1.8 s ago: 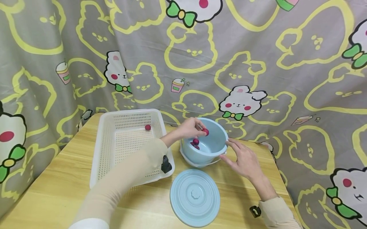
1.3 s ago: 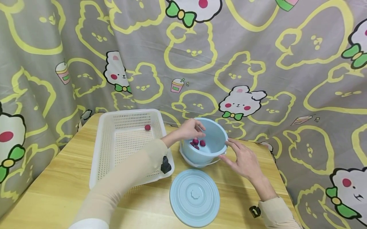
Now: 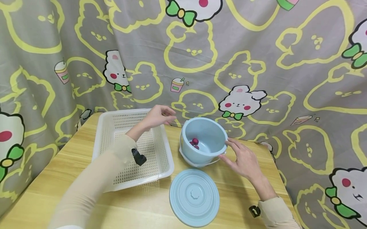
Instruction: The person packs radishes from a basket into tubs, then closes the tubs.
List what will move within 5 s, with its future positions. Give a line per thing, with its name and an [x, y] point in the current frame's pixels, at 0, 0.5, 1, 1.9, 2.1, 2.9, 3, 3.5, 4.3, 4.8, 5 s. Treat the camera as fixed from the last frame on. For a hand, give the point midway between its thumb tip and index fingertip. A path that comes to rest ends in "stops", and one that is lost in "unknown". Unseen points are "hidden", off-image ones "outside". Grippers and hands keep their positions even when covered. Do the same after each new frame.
left hand: [175, 117] [162, 115] [152, 117] [144, 123] [144, 124] [146, 126] [146, 126] [149, 127] stops

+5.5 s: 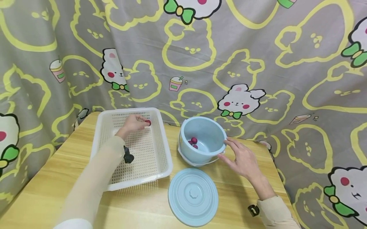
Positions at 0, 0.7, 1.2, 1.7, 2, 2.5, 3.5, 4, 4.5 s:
small red radish: [147, 123] [157, 119] [173, 119] [191, 123] [198, 127] [203, 131] [209, 152] stops
left hand: [147, 123] [156, 119] [172, 120] [191, 124] [198, 127] [203, 132] [204, 136] [202, 147] [198, 165]
right hand: [222, 150] [222, 150] [222, 149] [222, 150] [222, 149] [222, 149] [222, 149] [223, 151] [224, 157]

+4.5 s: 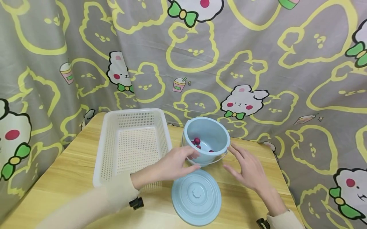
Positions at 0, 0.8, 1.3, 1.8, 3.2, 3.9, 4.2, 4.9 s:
round light blue lid: [197, 196] [197, 196] [197, 196] [199, 196] [207, 198] [212, 187] [211, 176] [208, 150]
left hand: [200, 164] [187, 199] [179, 203] [181, 203] [187, 207] [189, 194] [188, 182] [185, 155]
right hand: [226, 157] [221, 193] [218, 203] [218, 204] [230, 213] [237, 202] [236, 192] [231, 165]

